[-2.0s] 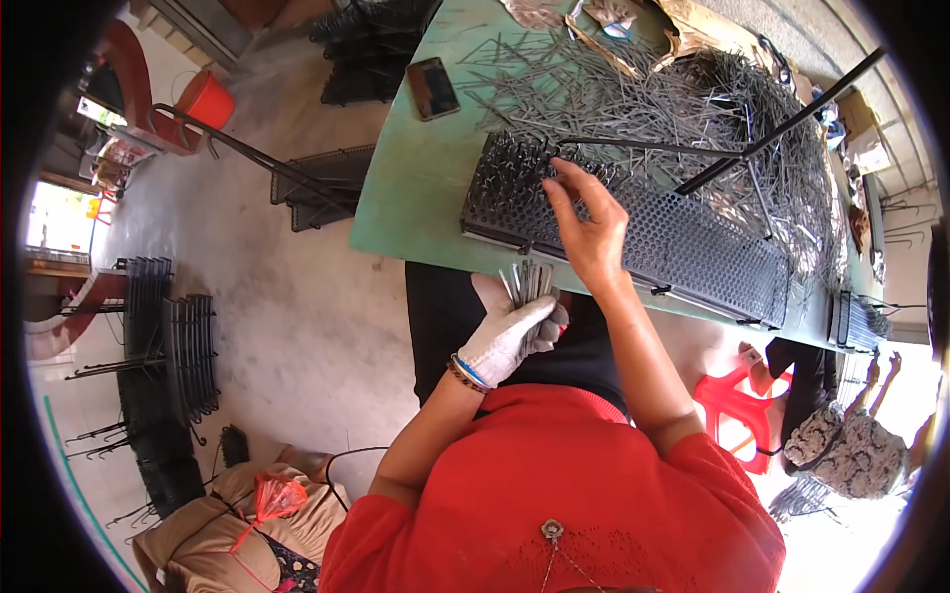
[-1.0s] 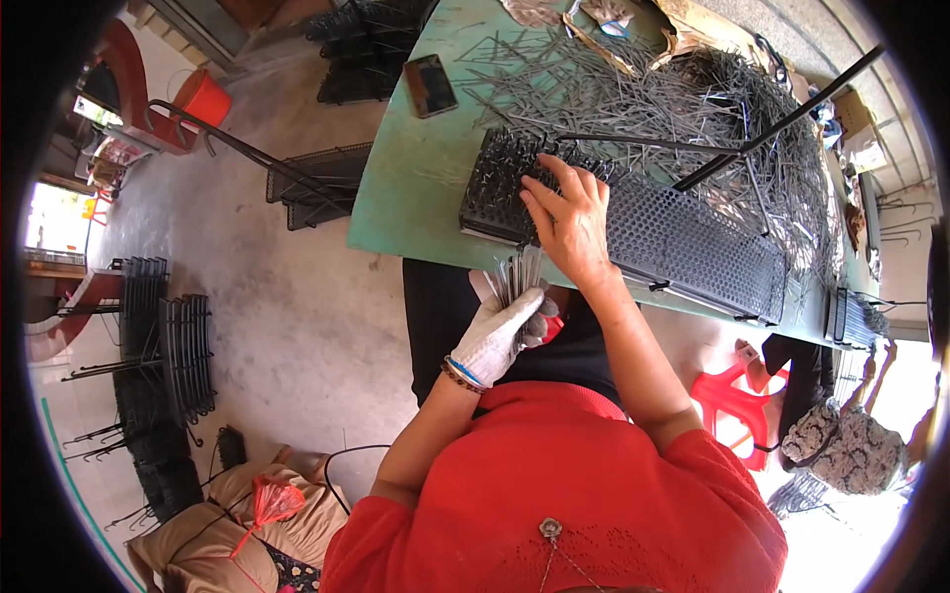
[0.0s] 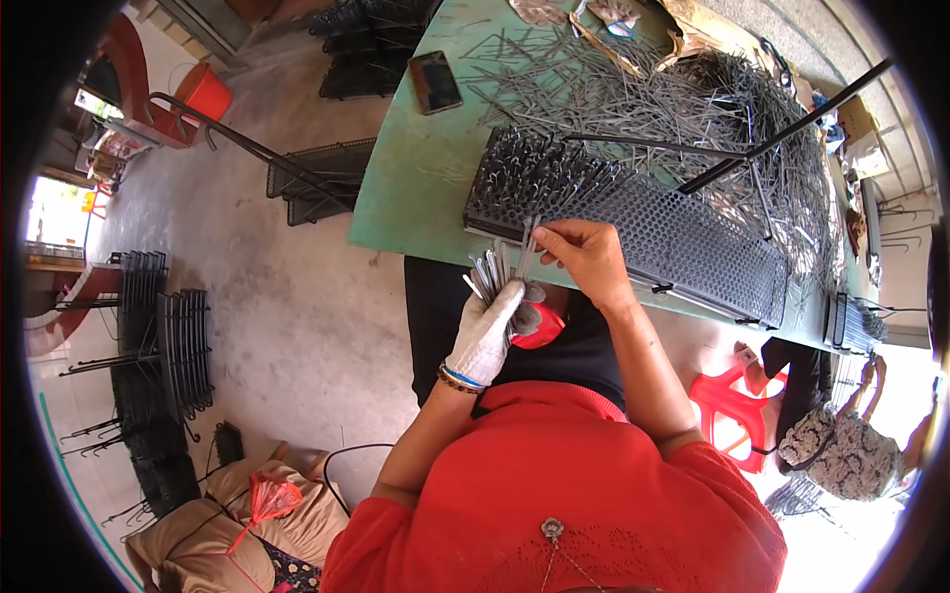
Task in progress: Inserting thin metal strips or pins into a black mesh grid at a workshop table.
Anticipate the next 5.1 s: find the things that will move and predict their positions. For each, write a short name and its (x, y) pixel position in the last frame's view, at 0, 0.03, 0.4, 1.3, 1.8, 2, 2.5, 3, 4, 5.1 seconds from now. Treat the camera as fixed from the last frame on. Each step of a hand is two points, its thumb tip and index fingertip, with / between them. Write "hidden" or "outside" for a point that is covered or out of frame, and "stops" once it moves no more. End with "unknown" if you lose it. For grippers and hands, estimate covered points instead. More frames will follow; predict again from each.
bundle of thin metal strips: (491, 277) (491, 277) (491, 278) (482, 277) (481, 279) (482, 277) (471, 278) (496, 280) (493, 283) (535, 267)
left hand: (514, 285)/(527, 284) (512, 284)/(525, 282) (511, 284)/(522, 280) (504, 288)/(505, 282) (501, 287)/(505, 287) (505, 287)/(505, 286) (496, 288)/(496, 283) (516, 290)/(519, 286) (515, 293)/(519, 287) (551, 278)/(559, 283)
right hand: (538, 233)/(536, 234) (538, 234)/(535, 235) (535, 242)/(533, 236) (534, 187)/(536, 170) (522, 203)/(521, 189) (519, 209)/(517, 193) (520, 204)/(517, 187) (545, 183)/(544, 170) (527, 211)/(527, 192) (600, 173)/(602, 160)

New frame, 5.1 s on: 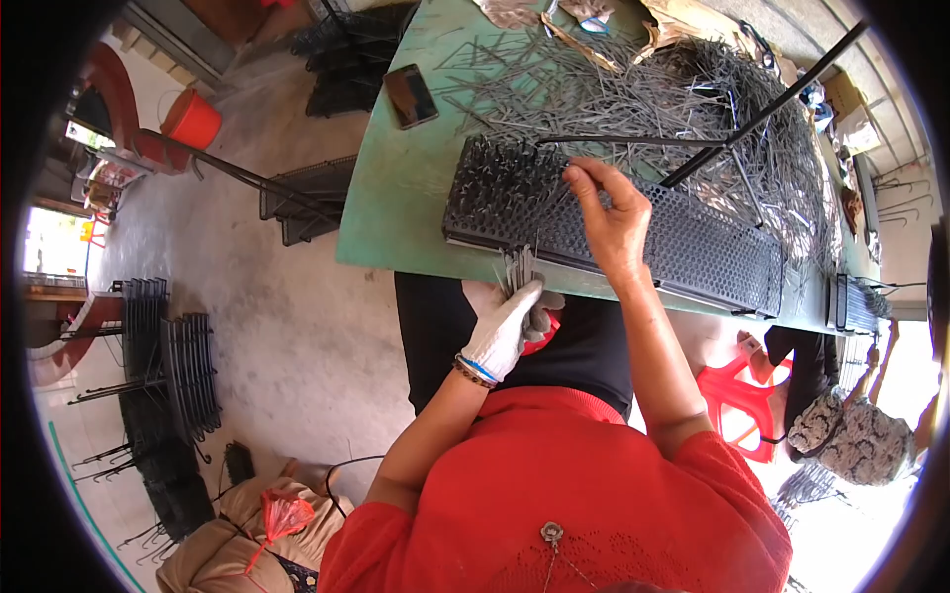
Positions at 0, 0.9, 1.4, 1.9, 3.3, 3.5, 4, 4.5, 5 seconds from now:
right hand: (573, 175)/(574, 161) (544, 224)/(548, 217) (587, 176)/(596, 157) (558, 195)/(558, 170) (561, 192)/(558, 181) (558, 194)/(555, 182) (562, 242)/(561, 241) (592, 175)/(599, 160) (570, 210)/(575, 194)

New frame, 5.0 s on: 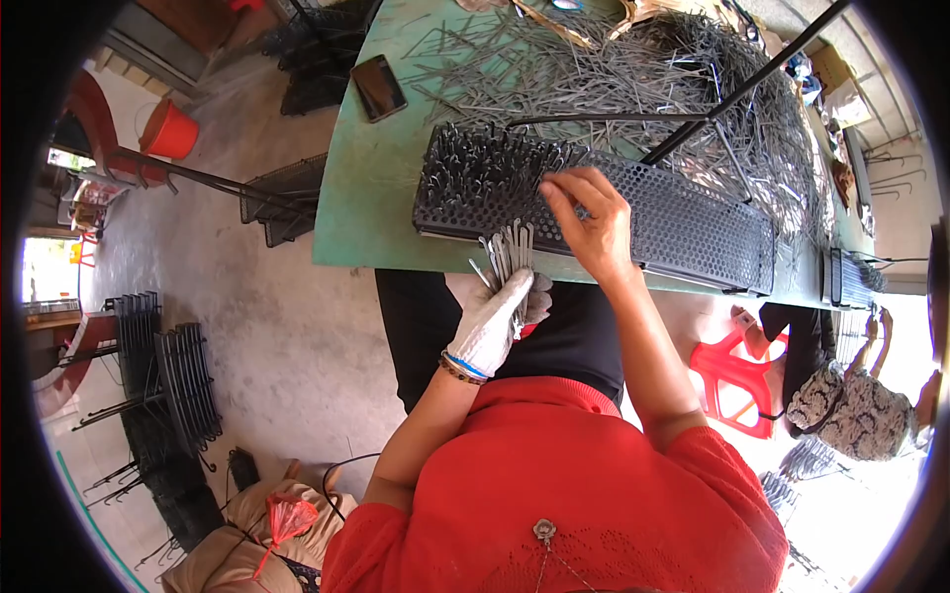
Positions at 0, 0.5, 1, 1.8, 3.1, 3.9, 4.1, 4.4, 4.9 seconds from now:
right hand: (544, 195)/(548, 178) (564, 171)/(562, 167) (536, 167)/(538, 156) (534, 190)/(537, 175) (505, 167)/(505, 157) (494, 176)/(491, 162) (500, 173)/(498, 159) (504, 173)/(504, 160) (498, 193)/(497, 176)

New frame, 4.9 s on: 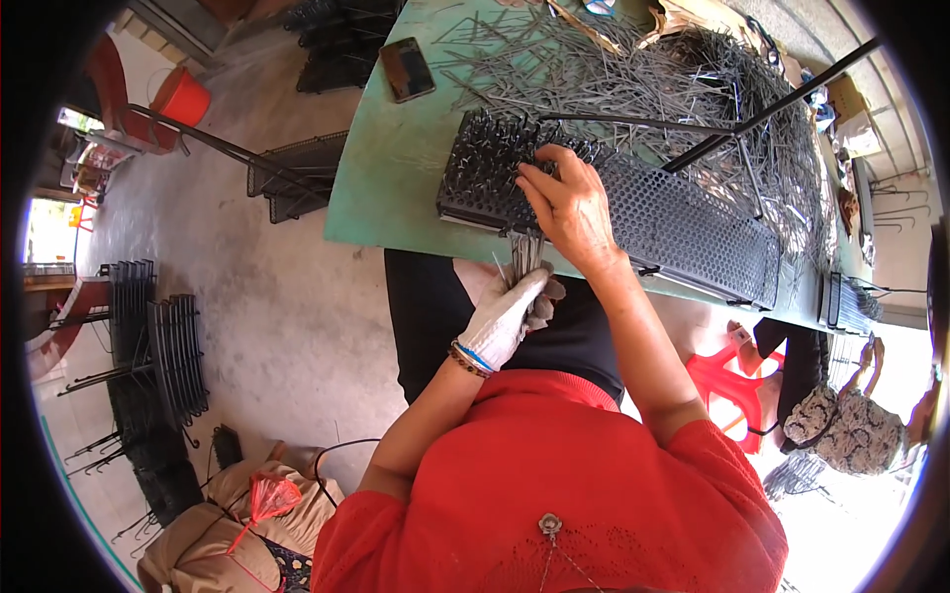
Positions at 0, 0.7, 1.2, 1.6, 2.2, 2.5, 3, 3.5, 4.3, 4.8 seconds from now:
thin metal strip: hidden (551, 231) (572, 186) hidden hidden hidden hidden hidden hidden hidden
right hand: (527, 183)/(528, 165) (558, 207)/(556, 211) (593, 165)/(587, 159) (550, 164)/(553, 152) (541, 178)/(544, 166) (529, 194)/(531, 179) (533, 198)/(536, 182) (564, 201)/(560, 194) (549, 161)/(551, 144) (546, 189)/(535, 160)

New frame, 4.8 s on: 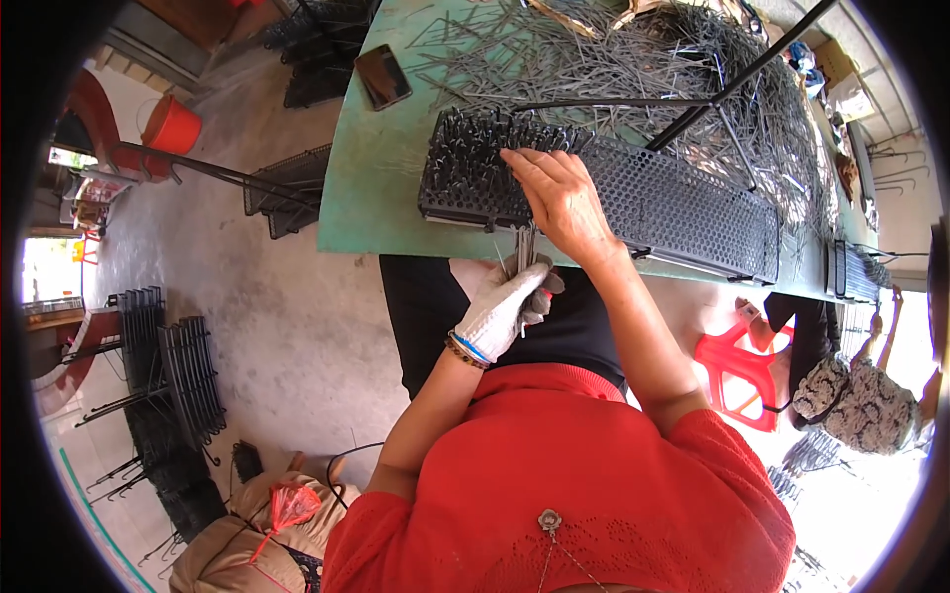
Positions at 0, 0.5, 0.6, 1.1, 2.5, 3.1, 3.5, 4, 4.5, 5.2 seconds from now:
bundle of thin metal strips: (524, 252) (516, 245) (514, 246) (520, 247) (537, 239) (545, 236) (554, 238) stops
thin metal strip: hidden (530, 236) (535, 231) (578, 173) hidden hidden hidden hidden hidden hidden
left hand: (540, 265)/(547, 269) (531, 256)/(541, 251) (530, 256)/(538, 253) (540, 262)/(544, 263) (557, 256)/(565, 251) (551, 252)/(559, 252) (556, 258)/(564, 260) (561, 254)/(567, 267) (567, 260)/(575, 269) (566, 260)/(574, 269)
right hand: (525, 180)/(511, 153) (529, 214)/(534, 209) (536, 209)/(538, 209) (598, 148)/(594, 145) (575, 195)/(571, 196) (564, 131)/(569, 116) (563, 133)/(567, 119) (557, 135)/(563, 122) (560, 147)/(561, 130) (557, 157)/(551, 138)

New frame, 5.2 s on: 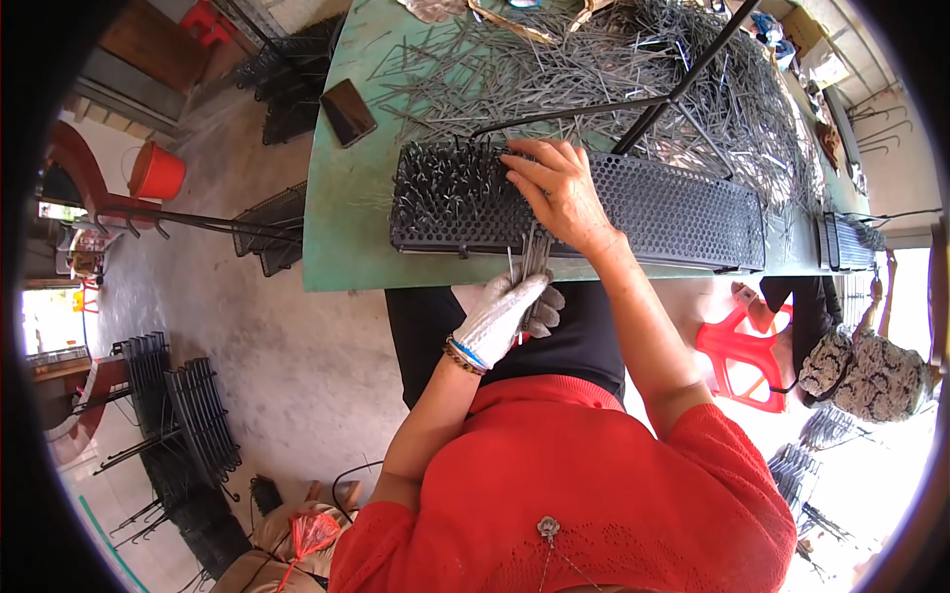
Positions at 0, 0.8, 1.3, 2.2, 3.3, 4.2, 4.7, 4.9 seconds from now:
left hand: (541, 278)/(551, 285) (542, 278)/(552, 288) (538, 271)/(543, 270) (545, 272)/(555, 275) (537, 267)/(549, 259) stops
right hand: (518, 177)/(510, 159) (517, 175)/(505, 159) (533, 201)/(538, 183) (565, 140)/(566, 130) (554, 192)/(556, 180) (547, 191)/(549, 180) (566, 168)/(567, 158) (553, 149)/(561, 125)

